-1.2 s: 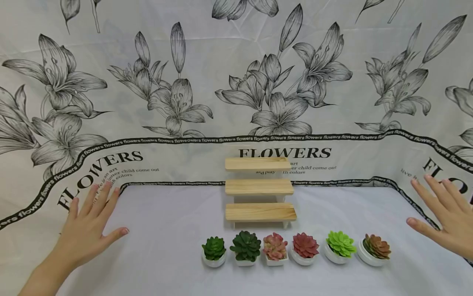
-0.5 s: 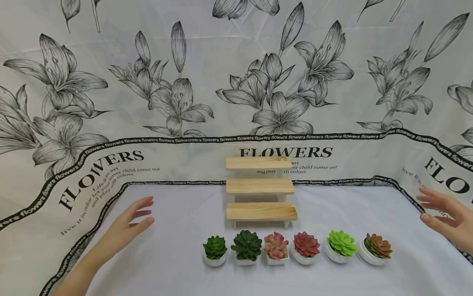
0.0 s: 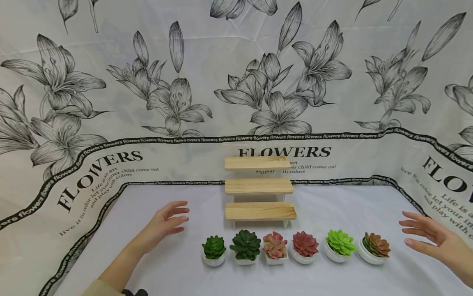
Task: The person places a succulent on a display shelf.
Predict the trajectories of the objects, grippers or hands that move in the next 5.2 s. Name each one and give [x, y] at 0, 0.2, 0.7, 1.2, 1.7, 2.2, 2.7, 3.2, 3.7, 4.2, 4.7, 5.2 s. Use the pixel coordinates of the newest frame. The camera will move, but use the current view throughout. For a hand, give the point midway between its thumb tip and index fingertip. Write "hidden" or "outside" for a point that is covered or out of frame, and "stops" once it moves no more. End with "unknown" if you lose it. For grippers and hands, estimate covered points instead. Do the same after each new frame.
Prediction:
brown-green succulent in round white pot: [374, 248] [374, 248] [374, 248] [374, 248] [374, 249] [374, 248] [377, 236] [371, 223] [365, 208] [348, 198] [330, 183] [309, 167]
left hand: [196, 210] [205, 210] [217, 207] [231, 207] [233, 207] stops
right hand: [405, 220] [398, 227] [385, 237] [379, 239] [377, 243] [377, 241] [383, 231] unknown

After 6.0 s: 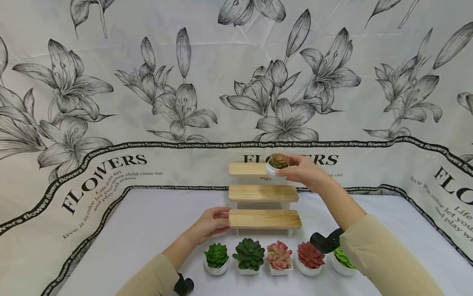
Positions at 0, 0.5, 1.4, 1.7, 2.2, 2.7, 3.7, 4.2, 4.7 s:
brown-green succulent in round white pot: [278, 166] [259, 164] [247, 162] stops
right hand: [285, 164] [266, 162] [253, 161] [252, 160] [253, 160] [267, 159] [297, 169] [317, 181] [336, 202]

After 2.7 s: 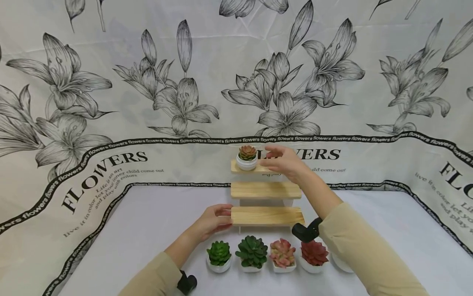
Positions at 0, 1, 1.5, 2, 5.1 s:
right hand: [270, 154] [300, 164] [320, 175] [340, 196] unknown

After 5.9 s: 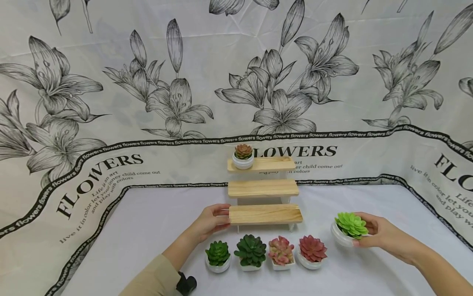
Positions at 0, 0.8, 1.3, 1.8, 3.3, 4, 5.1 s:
lime green succulent in round white pot: [349, 229] [342, 196] [328, 177] [309, 164] [276, 154] stops
right hand: [357, 225] [350, 196] [335, 176] [315, 164] [285, 152] [299, 152] [325, 201]

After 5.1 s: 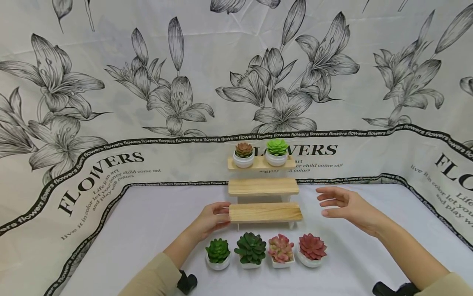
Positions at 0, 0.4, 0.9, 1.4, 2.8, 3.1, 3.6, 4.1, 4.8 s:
dark red succulent in round white pot: [312, 250] [312, 250] [312, 250] [312, 250] [315, 228] [315, 217] [303, 196] [285, 185] [257, 180]
right hand: [325, 200] [323, 227] [319, 244] [317, 248] [321, 224] [320, 214] [309, 194] [290, 183] [263, 180]

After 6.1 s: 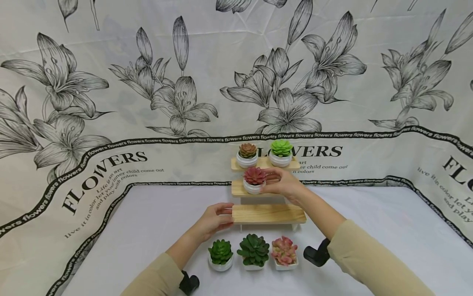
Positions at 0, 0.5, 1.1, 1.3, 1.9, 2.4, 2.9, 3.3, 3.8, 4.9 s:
pink succulent in square white pot: [285, 253] [285, 253] [285, 253] [285, 253] [285, 253] [284, 253] [284, 253] [284, 253] [287, 250] [295, 236]
right hand: [268, 180] [280, 183] [299, 212] [302, 222] [300, 243] [297, 251] [295, 253] [294, 252] [297, 248] [307, 234]

